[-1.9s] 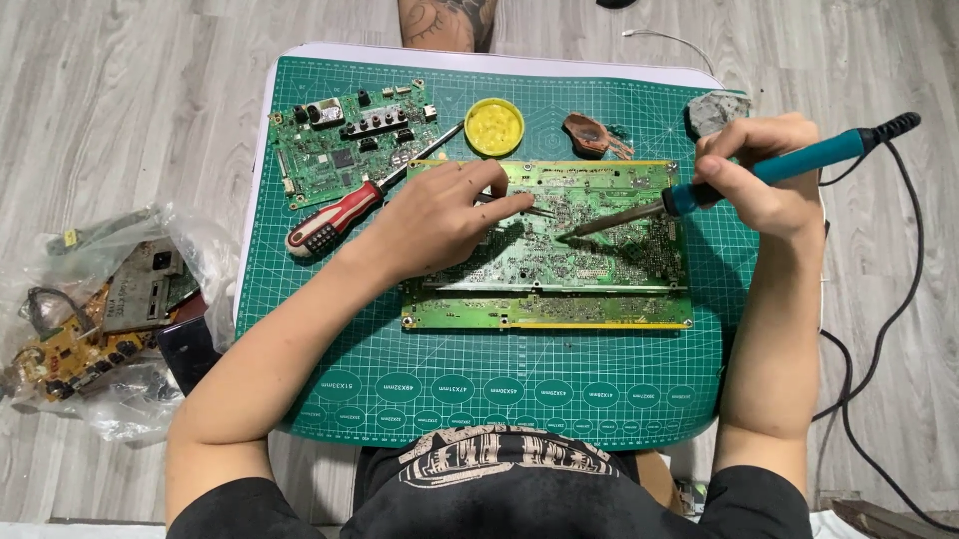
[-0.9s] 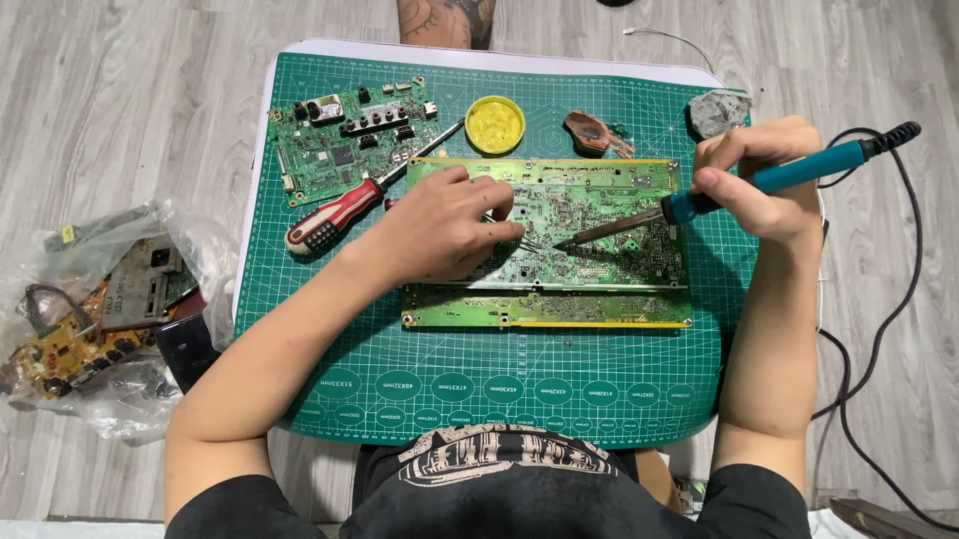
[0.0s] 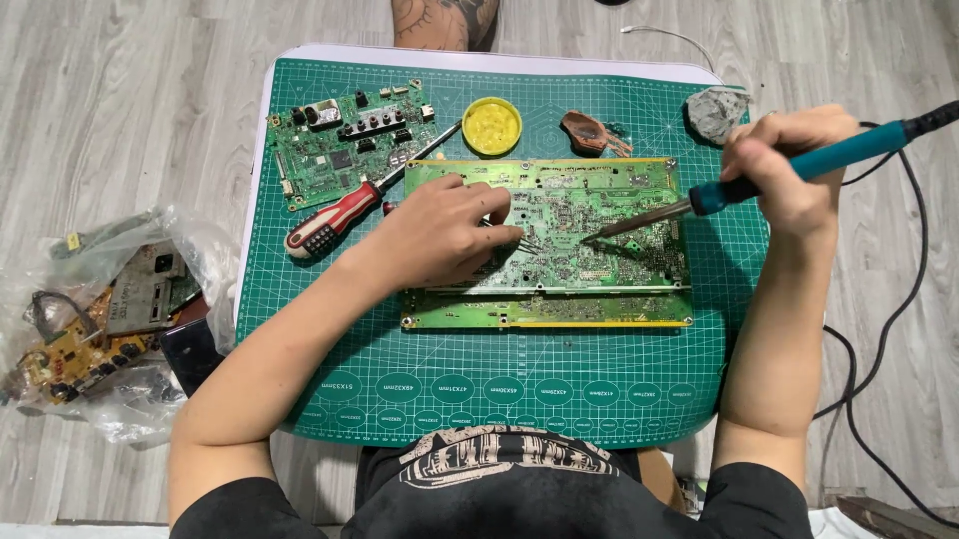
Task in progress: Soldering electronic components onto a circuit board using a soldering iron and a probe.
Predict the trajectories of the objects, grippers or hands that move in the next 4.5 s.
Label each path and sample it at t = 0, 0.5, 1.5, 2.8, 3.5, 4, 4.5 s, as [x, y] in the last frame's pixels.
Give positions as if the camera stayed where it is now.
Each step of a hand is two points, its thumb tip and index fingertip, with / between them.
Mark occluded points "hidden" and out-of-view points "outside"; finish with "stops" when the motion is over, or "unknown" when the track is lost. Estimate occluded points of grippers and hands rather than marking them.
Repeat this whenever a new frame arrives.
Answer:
teal soldering iron: [746, 186] [763, 161] [745, 161] [754, 149] [742, 154] [753, 153] [781, 151]
metal tweezers: [512, 240] [473, 199] [465, 180] [465, 177] [469, 181] [472, 179] [470, 173]
left hand: [492, 238]/[514, 228] [457, 200]/[474, 187] [455, 184]/[467, 172] [433, 167]/[461, 170] [465, 171]/[462, 170] [463, 165]/[470, 168] [464, 161]/[471, 162]
right hand: [742, 148]/[738, 169] [772, 108]/[758, 141] [736, 119]/[728, 144] [764, 100]/[753, 127] [744, 103]/[737, 130] [763, 107]/[749, 132] [813, 97]/[804, 120]

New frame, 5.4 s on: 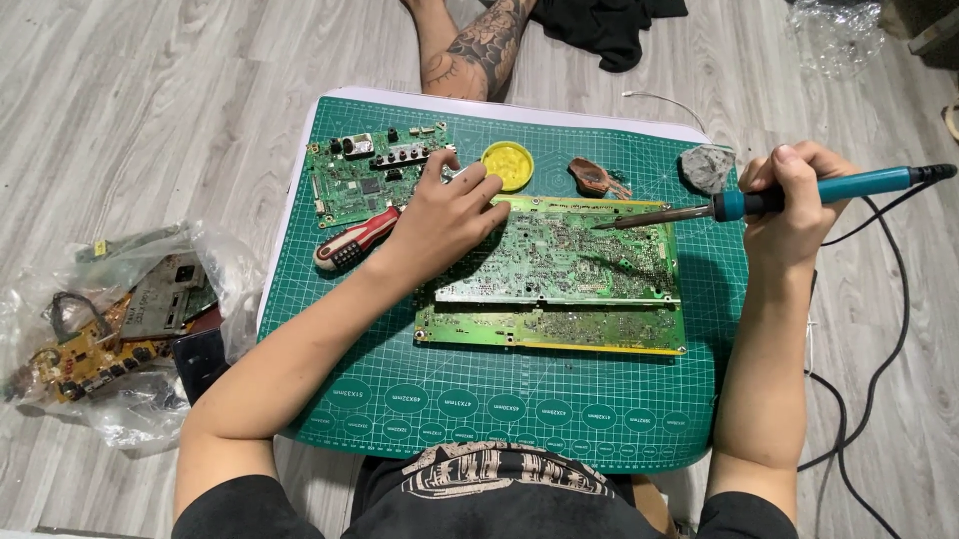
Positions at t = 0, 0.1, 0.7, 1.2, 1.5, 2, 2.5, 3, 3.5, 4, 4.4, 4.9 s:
metal tweezers: hidden hidden hidden [498, 219] [498, 220] [498, 221] [498, 222] [497, 218] [493, 211] [492, 214] [498, 207] [505, 198]
left hand: [489, 205]/[486, 207] [490, 206]/[502, 192] [491, 206]/[502, 193] [503, 209]/[507, 206] [502, 205]/[506, 200] [503, 207]/[505, 204] [506, 210]/[504, 212] [505, 203]/[507, 207] [498, 196]/[497, 199] [491, 200]/[500, 196] [493, 208]/[492, 202] [493, 182]/[516, 168]

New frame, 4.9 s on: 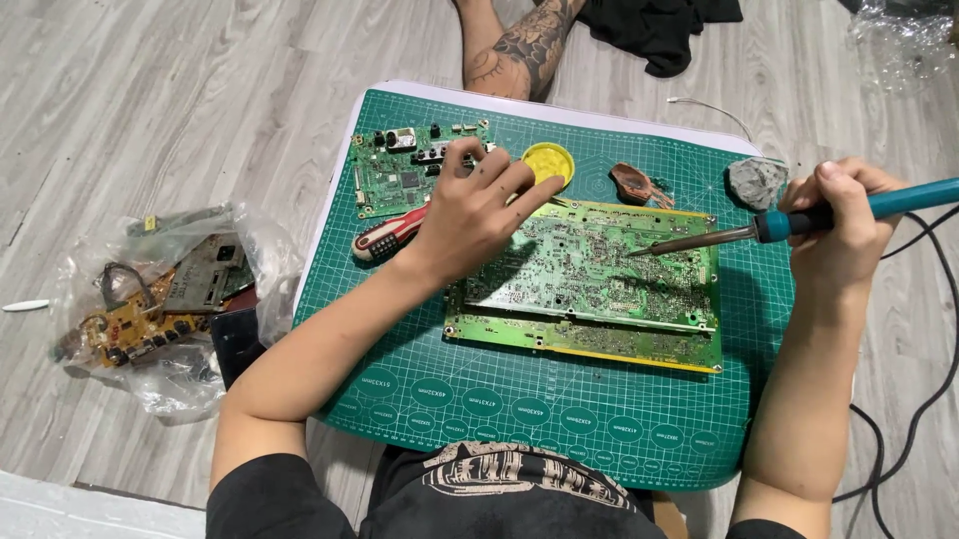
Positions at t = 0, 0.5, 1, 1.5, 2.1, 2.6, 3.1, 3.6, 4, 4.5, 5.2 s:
teal soldering iron: [808, 219] [806, 216] [812, 215] [797, 218] [764, 225] [764, 221] [766, 221] [758, 217] [755, 219] [773, 219] [774, 220]
metal tweezers: [547, 199] [545, 207] [559, 221] [559, 218] [570, 236] [565, 215] [554, 211] [553, 209] [555, 215] [557, 215] [554, 226]
left hand: [535, 182]/[560, 169] [539, 193]/[556, 166] [556, 211]/[569, 193] [551, 217]/[564, 201] [563, 234]/[577, 205] [527, 220]/[570, 200] [524, 208]/[553, 195] [526, 213]/[553, 197] [534, 221]/[556, 202] [536, 221]/[548, 204] [539, 229]/[552, 215]
right hand: [834, 172]/[829, 194] [829, 167]/[821, 188] [840, 167]/[833, 193] [827, 168]/[820, 196] [763, 183]/[755, 206] [766, 175]/[757, 205] [769, 174]/[759, 198] [758, 173]/[748, 197] [752, 174]/[744, 206] [774, 171]/[766, 196] [778, 171]/[770, 199]

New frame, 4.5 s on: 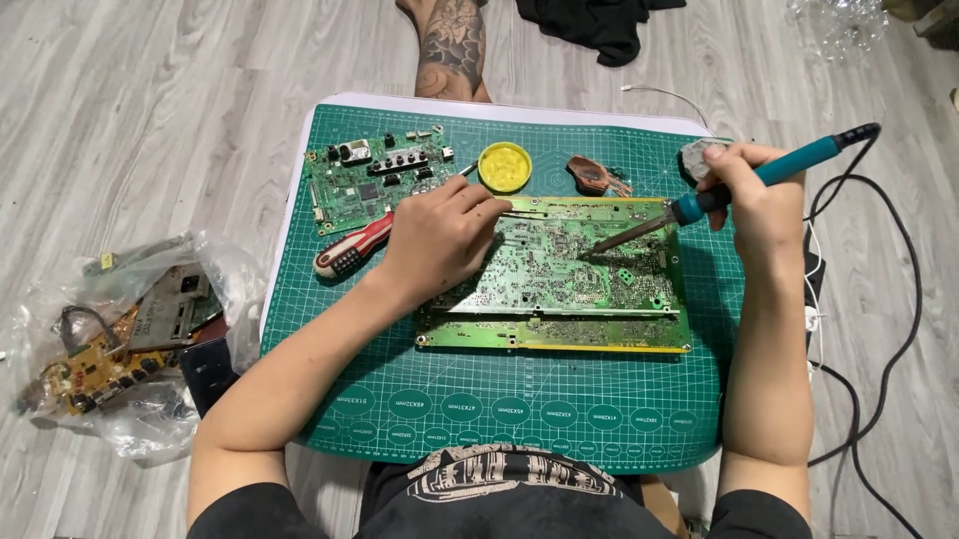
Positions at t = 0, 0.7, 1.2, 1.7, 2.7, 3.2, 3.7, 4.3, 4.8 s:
teal soldering iron: [719, 196] [720, 196] [709, 201] [709, 206] [717, 202] [715, 202] [718, 203] [720, 199] [694, 212]
metal tweezers: [509, 213] [509, 224] [516, 242] [505, 228] [497, 234] [500, 231] [499, 224] [495, 229] [502, 234]
left hand: [490, 220]/[500, 202] [495, 228]/[505, 213] [500, 243]/[517, 230] [489, 232]/[499, 220] [491, 231]/[487, 224] [495, 227]/[493, 223] [491, 219]/[487, 216] [490, 227]/[488, 217] [496, 233]/[491, 225]
right hand: [715, 150]/[710, 174] [719, 149]/[714, 176] [701, 157]/[705, 190] [702, 163]/[708, 198] [709, 160]/[716, 193] [707, 160]/[716, 193] [706, 161]/[714, 194] [726, 155]/[722, 184] [685, 174]/[688, 196]

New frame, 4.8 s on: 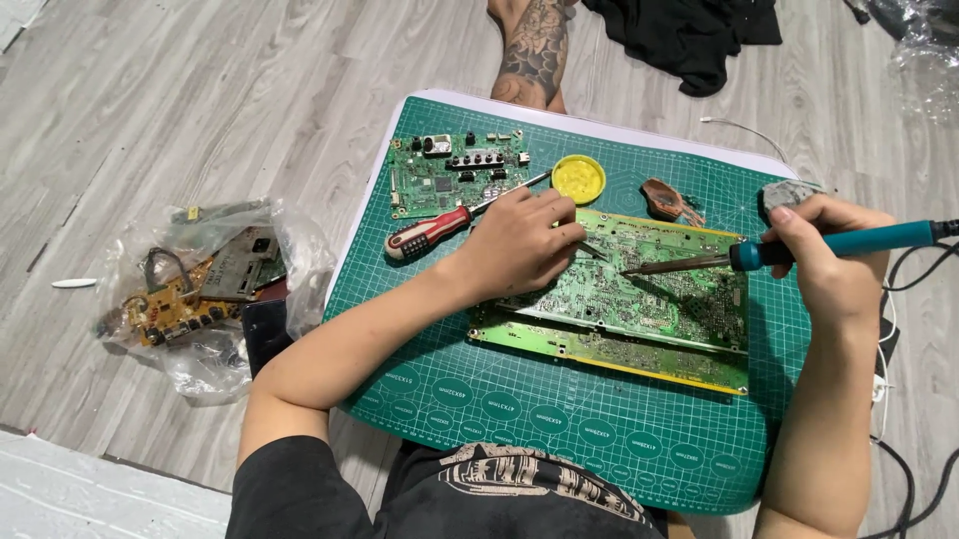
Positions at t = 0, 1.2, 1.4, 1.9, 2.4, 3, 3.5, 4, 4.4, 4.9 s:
teal soldering iron: [782, 252] [787, 269] [787, 272] [785, 273] [783, 272] [782, 239] [769, 228] [777, 227] stops
right hand: [779, 212]/[778, 234] [782, 236]/[789, 262] [780, 240]/[794, 271] [783, 240]/[795, 270] [785, 238]/[796, 265] [770, 203]/[772, 227] [751, 207]/[762, 219] [758, 202]/[761, 216] [758, 202]/[781, 231] [756, 210]/[771, 221]

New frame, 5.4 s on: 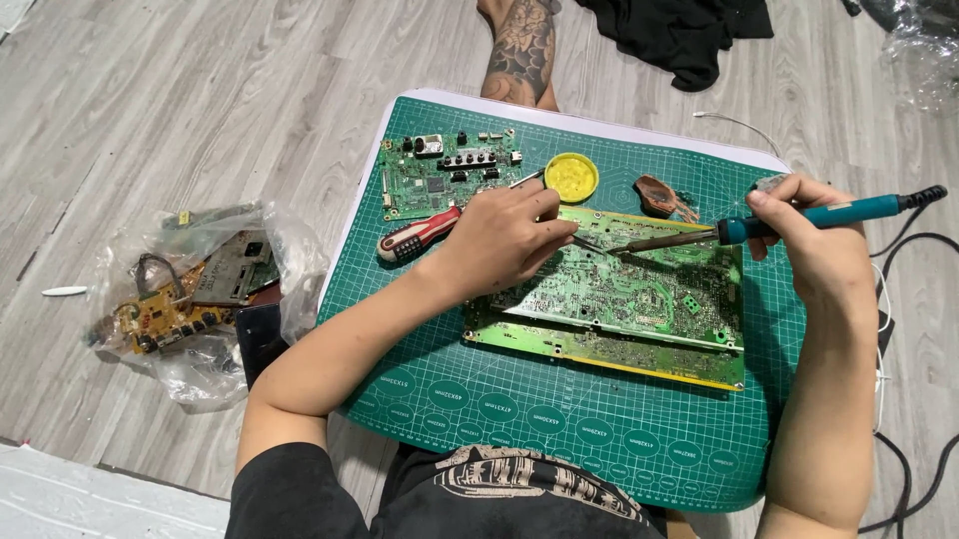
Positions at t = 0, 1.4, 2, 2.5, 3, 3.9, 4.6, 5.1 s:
teal soldering iron: [769, 225] [765, 224] [772, 218] [770, 219] [772, 221] [773, 219] [772, 219] [784, 208]
left hand: [569, 232]/[566, 226] [567, 236]/[564, 232] [567, 238]/[564, 232] [568, 238]/[562, 232] [567, 236]/[561, 231] [566, 236]/[561, 230] [566, 234]/[559, 232] [559, 221]/[546, 218]
right hand: [754, 195]/[762, 216] [753, 192]/[763, 218] [764, 185]/[771, 212] [762, 188]/[769, 214] [763, 186]/[771, 215] [761, 186]/[771, 213] [763, 183]/[773, 213] [780, 175]/[790, 203]

